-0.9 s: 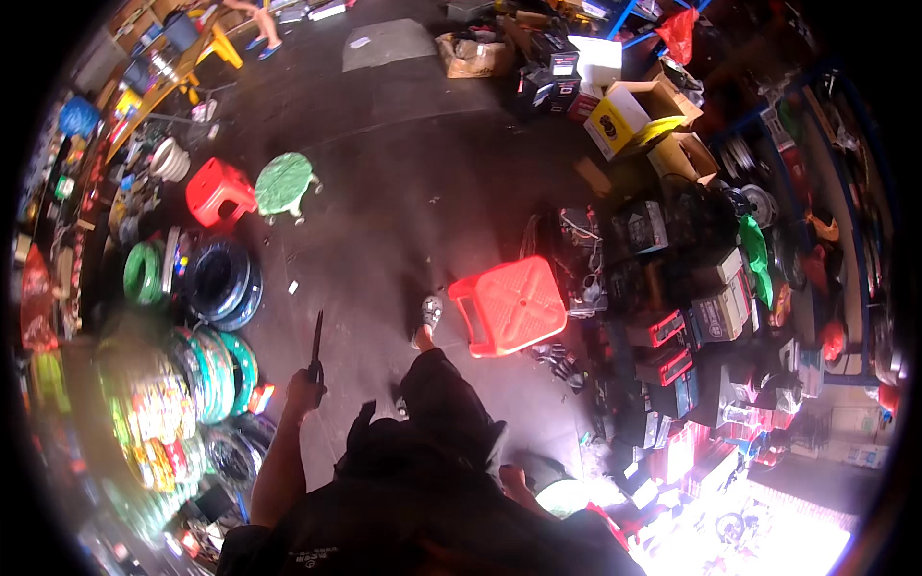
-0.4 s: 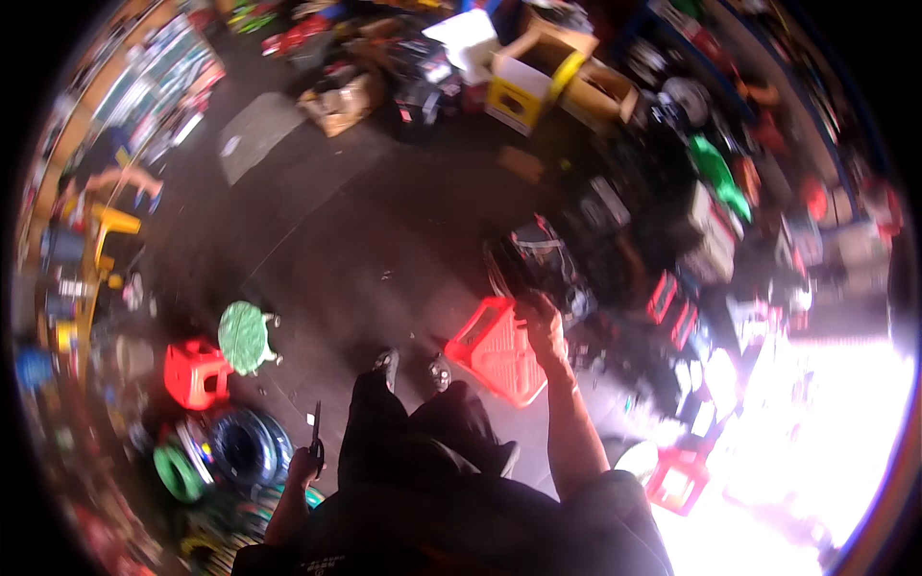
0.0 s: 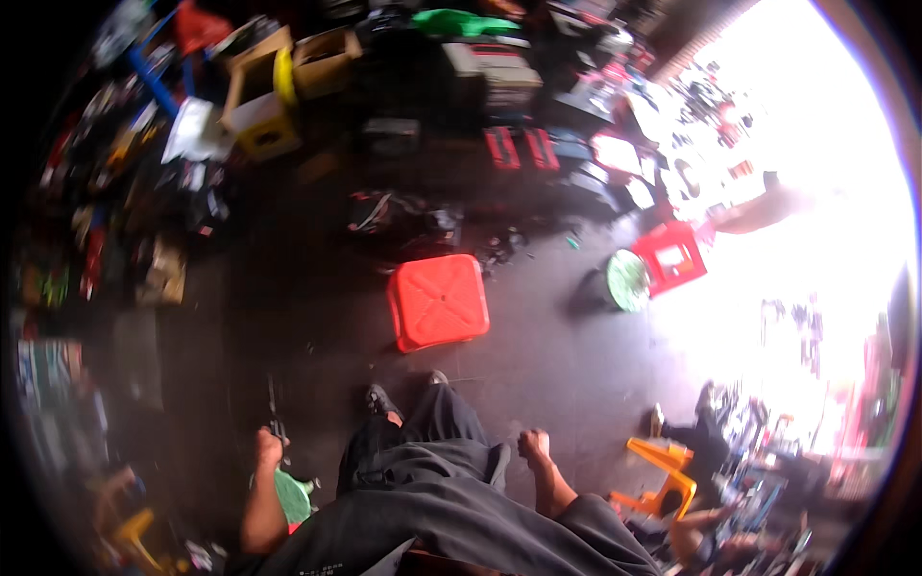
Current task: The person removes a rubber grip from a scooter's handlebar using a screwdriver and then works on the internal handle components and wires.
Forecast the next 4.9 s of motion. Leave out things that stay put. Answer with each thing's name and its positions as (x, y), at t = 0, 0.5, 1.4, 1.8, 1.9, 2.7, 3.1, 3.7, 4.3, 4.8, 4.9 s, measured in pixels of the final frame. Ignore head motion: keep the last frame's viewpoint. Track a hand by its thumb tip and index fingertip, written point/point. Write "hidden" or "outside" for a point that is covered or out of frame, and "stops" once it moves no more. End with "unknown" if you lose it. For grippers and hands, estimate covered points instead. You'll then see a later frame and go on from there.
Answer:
black-handled scissors: (275, 418) (434, 357) (691, 322) (717, 311) (718, 308) (765, 282) (766, 277) (771, 263) (769, 237) (780, 226) (785, 229)
left hand: (282, 440)/(281, 438) (418, 379)/(413, 368) (687, 320)/(683, 315) (716, 314)/(710, 308) (717, 313)/(711, 306) (765, 283)/(761, 280) (769, 280)/(764, 275) (776, 268)/(771, 265) (772, 244)/(769, 241) (780, 229)/(778, 226) (786, 232)/(784, 230)
right hand: (519, 435)/(519, 439) (550, 490)/(548, 487) (717, 412)/(714, 410) (746, 394)/(743, 391) (758, 386)/(756, 384) (731, 382)/(730, 380) (782, 318)/(778, 320) (760, 232)/(755, 235) (786, 311)/(785, 312) (786, 292)/(784, 293) (787, 294)/(785, 294)

